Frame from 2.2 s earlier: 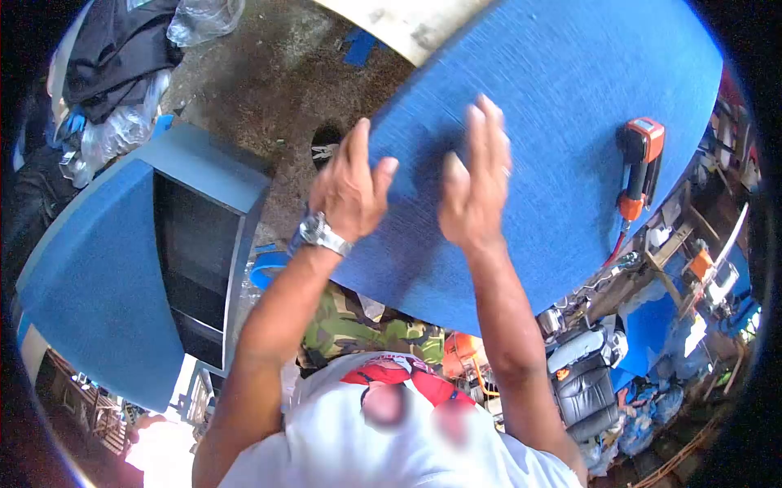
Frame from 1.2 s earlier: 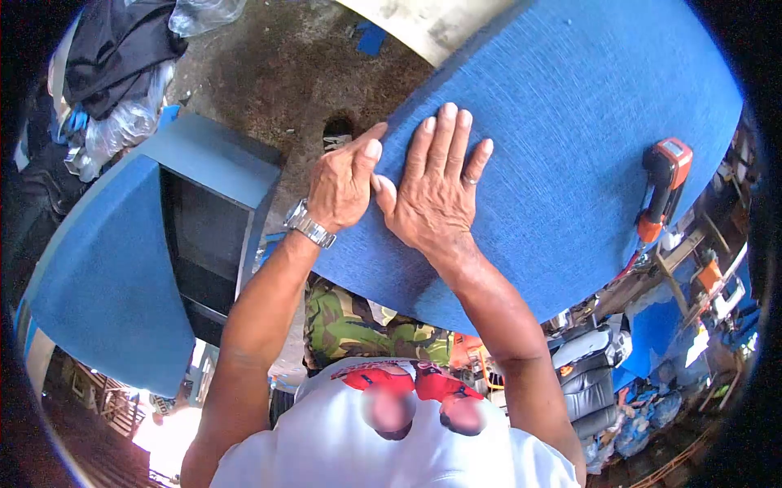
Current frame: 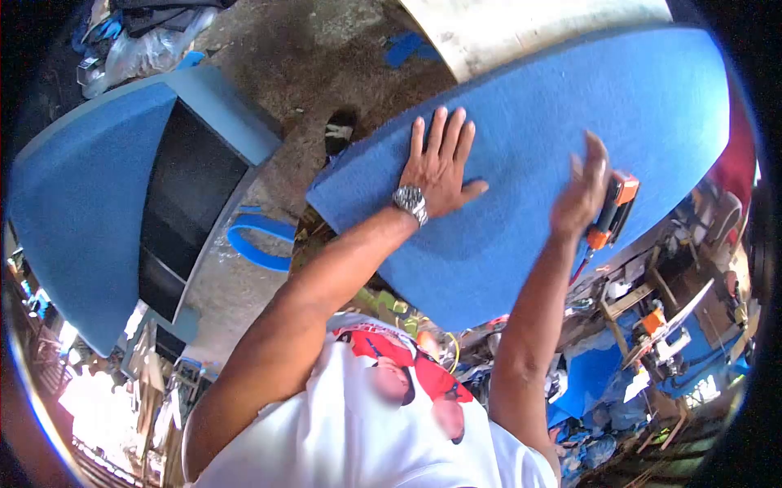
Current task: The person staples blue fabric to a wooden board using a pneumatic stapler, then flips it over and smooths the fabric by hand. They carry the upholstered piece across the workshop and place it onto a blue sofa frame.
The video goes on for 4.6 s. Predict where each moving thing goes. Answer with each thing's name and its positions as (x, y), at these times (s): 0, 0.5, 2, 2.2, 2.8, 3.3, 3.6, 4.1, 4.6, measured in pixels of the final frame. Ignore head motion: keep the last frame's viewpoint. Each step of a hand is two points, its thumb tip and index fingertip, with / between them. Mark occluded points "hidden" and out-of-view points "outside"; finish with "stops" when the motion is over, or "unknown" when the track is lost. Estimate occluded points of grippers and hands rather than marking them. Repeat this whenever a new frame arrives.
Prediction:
orange and black pneumatic stapler: (613, 207) (611, 196) (430, 60) (425, 50) (454, 53) (388, 102) (368, 106) (358, 85) (423, 94)
left hand: (485, 186)/(466, 124) (482, 136)/(442, 82) (447, 164)/(434, 118) (449, 164)/(433, 118) (409, 252)/(416, 205) (398, 226)/(386, 167) (399, 226)/(383, 167) (379, 226)/(363, 175) (382, 229)/(364, 170)
right hand: (593, 162)/(594, 141) (589, 217)/(613, 214) (402, 61)/(468, 72) (396, 54)/(462, 68) (425, 48)/(487, 76) (368, 100)/(426, 120) (346, 118)/(414, 121) (339, 88)/(401, 99) (410, 88)/(464, 125)

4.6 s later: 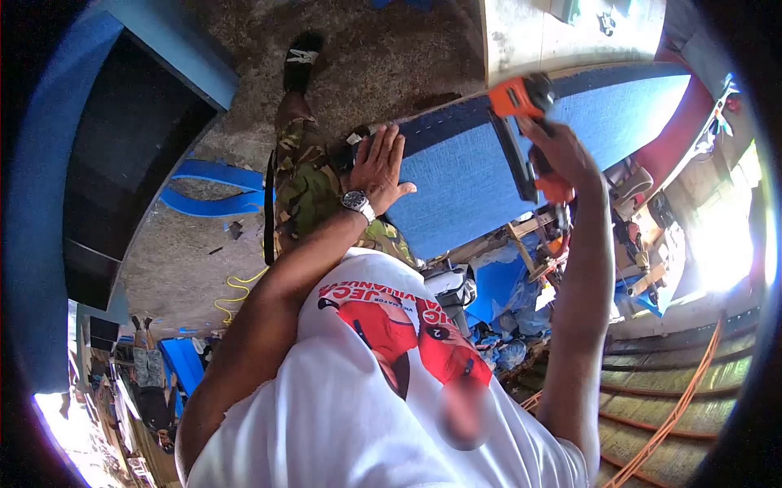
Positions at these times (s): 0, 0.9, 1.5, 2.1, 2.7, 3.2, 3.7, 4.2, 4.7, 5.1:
orange and black pneumatic stapler: (529, 132) (403, 261) (374, 283) (392, 283) hidden hidden (539, 231) (584, 202) (598, 196) (622, 177)
left hand: (411, 188)/(402, 135) (409, 201)/(430, 171) (418, 196)/(429, 170) (452, 239)/(464, 221) (564, 192)/(563, 181) (567, 281)/(568, 276) (590, 170)/(580, 163) (635, 151)/(633, 142) (630, 155)/(624, 151) (620, 199)/(614, 199)
right hand: (520, 121)/(528, 147) (413, 297)/(421, 279) (393, 314)/(402, 305) (407, 303)/(412, 298) (485, 290)/(486, 285) (527, 269)/(526, 266) (551, 242)/(548, 242) (595, 215)/(594, 212) (604, 197)/(603, 197) (625, 177)/(624, 178)

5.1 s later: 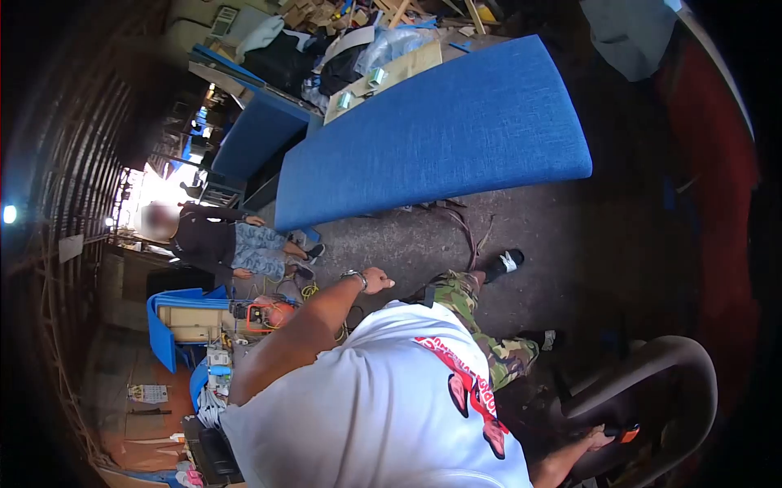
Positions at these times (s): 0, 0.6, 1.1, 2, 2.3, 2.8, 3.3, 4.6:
orange and black pneumatic stapler: (615, 434) (602, 417) hidden hidden hidden hidden hidden hidden
long board upholstered in blue fabric: (434, 137) (434, 137) (434, 137) (426, 158) (415, 164) (400, 161) (392, 153) (404, 152)
left hand: (393, 284)/(386, 282) (433, 255)/(425, 267) (438, 202)/(455, 218) (420, 203)/(444, 199) (393, 231)/(420, 218) (389, 239)/(418, 233) (405, 212)/(435, 216) (415, 190)/(446, 210)
right hand: (608, 421)/(613, 432) (668, 408)/(674, 412) (608, 145)/(607, 163) (579, 131)/(579, 158) (565, 158)/(561, 182) (543, 170)/(549, 182) (529, 133)/(540, 154) unknown

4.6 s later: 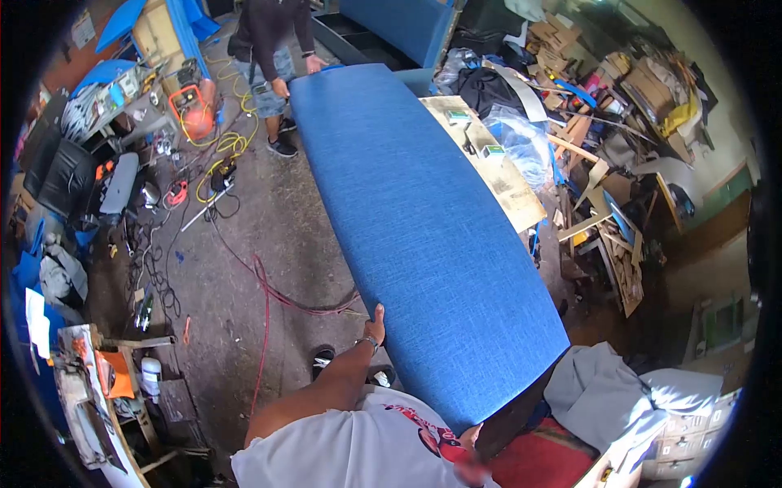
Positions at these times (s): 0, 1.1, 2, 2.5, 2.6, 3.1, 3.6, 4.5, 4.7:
long board upholstered in blue fabric: (415, 220) (412, 223) (417, 223) (419, 224) (417, 223) (417, 223) (420, 224) (409, 210) (377, 184)
left hand: (380, 303)/(370, 323) (379, 302)/(376, 325) (380, 303)/(377, 323) (379, 303)/(378, 324) (380, 302)/(380, 325) (381, 303)/(379, 324) (384, 303)/(382, 325) (382, 290)/(375, 294) (349, 255)/(331, 259)

